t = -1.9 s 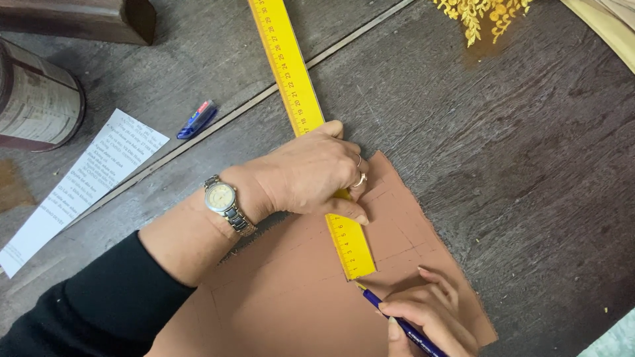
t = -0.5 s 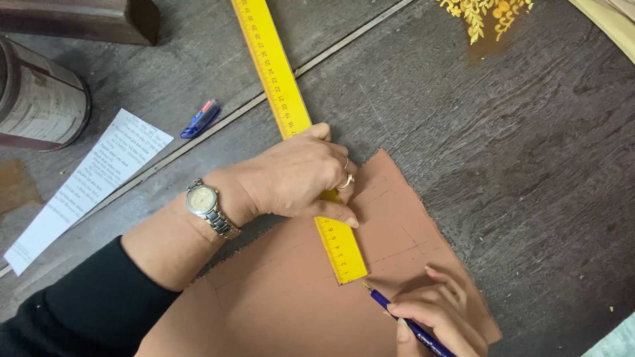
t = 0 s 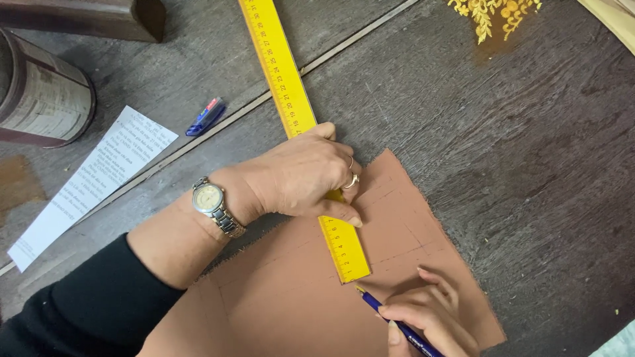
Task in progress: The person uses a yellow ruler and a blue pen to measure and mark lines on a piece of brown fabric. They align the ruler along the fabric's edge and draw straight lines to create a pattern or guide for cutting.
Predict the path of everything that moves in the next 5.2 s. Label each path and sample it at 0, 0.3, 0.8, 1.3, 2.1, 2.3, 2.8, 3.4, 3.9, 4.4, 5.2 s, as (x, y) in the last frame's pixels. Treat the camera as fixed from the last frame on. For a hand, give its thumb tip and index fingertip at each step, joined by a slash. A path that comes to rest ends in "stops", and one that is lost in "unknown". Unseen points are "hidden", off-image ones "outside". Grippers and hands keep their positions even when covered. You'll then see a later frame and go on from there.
yellow ruler: (292, 101) (292, 103) (293, 103) (288, 102) (285, 104) (285, 103) (284, 104) (287, 107) (287, 109) (266, 103) (267, 110)
blue pen: (405, 329) (401, 329) (395, 330) (409, 334) (391, 333) (390, 333) (387, 333) (380, 334) (381, 334) (396, 336) (389, 339)
left hand: (362, 229)/(337, 207) (362, 230)/(335, 208) (362, 229)/(337, 207) (359, 234)/(332, 211) (350, 234)/(326, 210) (349, 233)/(325, 210) (349, 234)/(324, 211) (349, 235)/(323, 210) (349, 234)/(323, 211) (335, 233)/(313, 211) (336, 240)/(311, 217)
right hand: (398, 315)/(377, 316) (390, 314)/(373, 314) (385, 313)/(366, 318) (401, 322)/(380, 321) (384, 325)/(368, 317) (382, 324)/(367, 316) (379, 324)/(363, 317) (370, 323)/(356, 321) (371, 325)/(357, 321) (390, 330)/(373, 322) (382, 332)/(369, 323)

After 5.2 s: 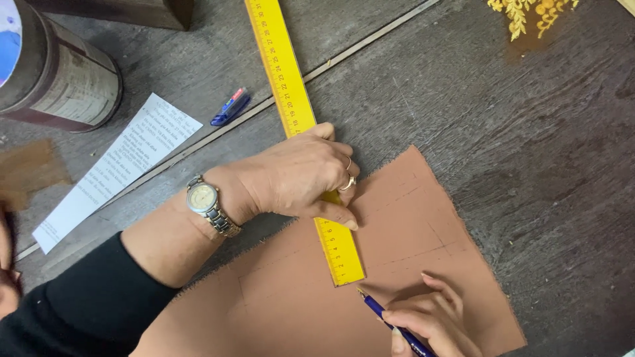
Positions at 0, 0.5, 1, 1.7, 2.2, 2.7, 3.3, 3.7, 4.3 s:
yellow ruler: (293, 101) (292, 102) (294, 105) (294, 105) (295, 106) (306, 103) hidden hidden outside
blue pen: (406, 334) (400, 332) (397, 332) (390, 333) (389, 334) (472, 308) (583, 276) (444, 253) (346, 274)
left hand: (357, 233)/(331, 210) (357, 233)/(329, 210) (357, 235)/(328, 211) (357, 235)/(330, 212) (357, 234)/(329, 211) (373, 244)/(348, 214) unknown
right hand: (400, 328)/(386, 318) (394, 324)/(381, 316) (391, 325)/(378, 316) (383, 324)/(369, 318) (380, 327)/(367, 317) (467, 320)/(448, 295) (587, 309)/(576, 297) (420, 263)/(449, 270) (305, 280)/(280, 265)

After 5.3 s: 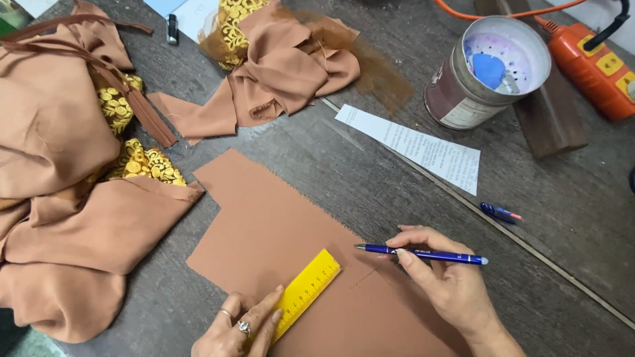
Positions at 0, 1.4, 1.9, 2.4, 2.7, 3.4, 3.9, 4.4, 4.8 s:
blue pen: (423, 254) (414, 260) (403, 270) (400, 272) (399, 272) (402, 272) (416, 274) stops
right hand: (401, 253)/(391, 246) (391, 259)/(380, 256) (383, 272)/(373, 268) (377, 275)/(370, 273) (378, 274)/(371, 273) (381, 274)/(373, 274) (394, 275)/(387, 273) (396, 275)/(391, 277) (392, 274)/(385, 271)

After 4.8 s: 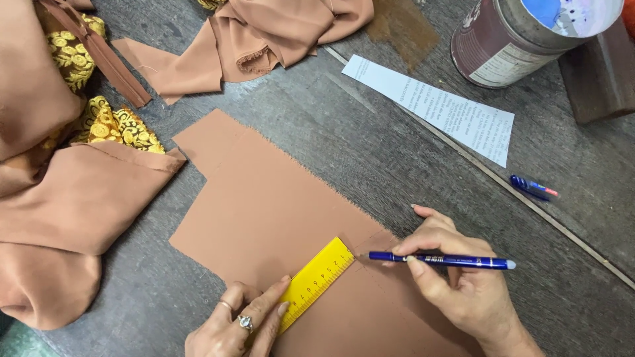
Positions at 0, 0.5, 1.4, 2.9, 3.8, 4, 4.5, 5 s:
yellow ruler: (315, 281) (316, 280) (316, 280) (323, 288) (323, 288) (323, 289) (323, 289) (331, 300)
blue pen: (437, 260) (424, 267) (425, 267) (451, 274) (434, 278) (433, 278) (435, 279) (466, 285)
left hand: (277, 302)/(284, 278) (277, 301)/(284, 277) (278, 303)/(283, 277) (282, 309)/(290, 286) (283, 310)/(291, 286) (282, 310)/(291, 287) (283, 308)/(292, 287) (284, 314)/(298, 295)
right hand: (407, 260)/(397, 255) (394, 270)/(387, 268) (394, 269)/(388, 267) (419, 273)/(412, 274) (402, 278)/(396, 278) (402, 278)/(396, 279) (405, 278)/(397, 279) (430, 281)/(423, 282)

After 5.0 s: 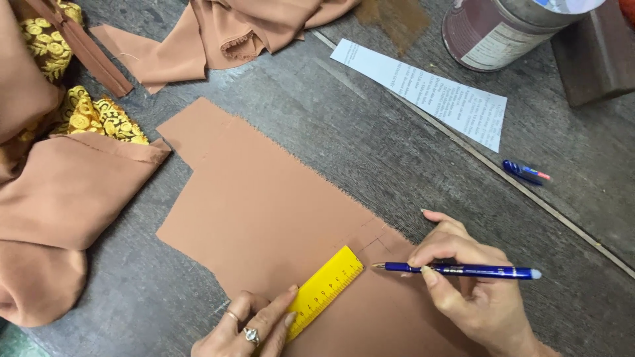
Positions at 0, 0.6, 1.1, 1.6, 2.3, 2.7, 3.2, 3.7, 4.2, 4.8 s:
yellow ruler: (322, 290) (323, 289) (322, 288) (323, 289) (323, 290) (330, 298) stops
blue pen: (456, 270) (452, 271) (442, 279) (436, 279) (459, 278) (466, 286) (464, 286) (450, 291) (447, 291) (469, 292)
left hand: (276, 305)/(289, 285) (278, 308)/(290, 285) (281, 307)/(291, 285) (281, 308)/(291, 285) (281, 309)/(292, 289) (281, 313)/(295, 293) (283, 314)/(295, 292) (282, 315)/(297, 293) (287, 316)/(298, 293) (286, 318)/(299, 297)
right hand: (420, 268)/(414, 269) (419, 269)/(412, 272) (409, 277)/(403, 279) (404, 277)/(397, 279) (422, 276)/(415, 275) (430, 283)/(423, 283) (430, 281)/(423, 281) (419, 288)/(411, 289) (413, 287)/(406, 289) (432, 288)/(424, 288)

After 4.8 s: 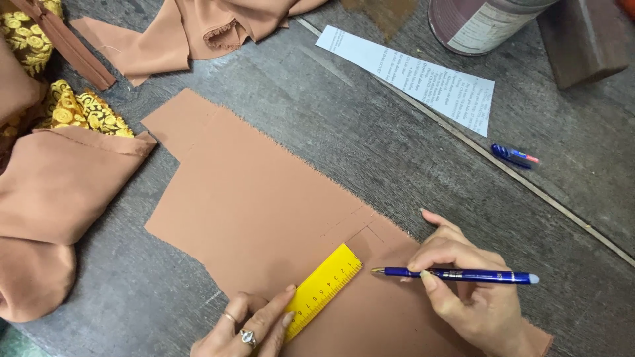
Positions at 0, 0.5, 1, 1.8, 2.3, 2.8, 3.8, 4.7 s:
yellow ruler: (321, 288) (329, 296) (328, 295) (328, 293) (328, 294) (327, 298) (335, 303) (335, 303)
blue pen: (454, 275) (459, 276) (458, 280) (445, 282) (443, 283) (468, 285) (469, 293) (453, 294)
left hand: (277, 307)/(289, 286) (278, 314)/(295, 289) (277, 313)/(293, 288) (282, 312)/(295, 288) (284, 314)/(298, 290) (284, 314)/(296, 293) (287, 321)/(301, 296) (291, 322)/(303, 297)
right hand: (419, 272)/(411, 273) (425, 272)/(416, 273) (425, 275)/(420, 281) (410, 279)/(405, 281) (410, 277)/(406, 282) (433, 280)/(427, 282) (435, 287)/(430, 291) (419, 289)/(414, 294)

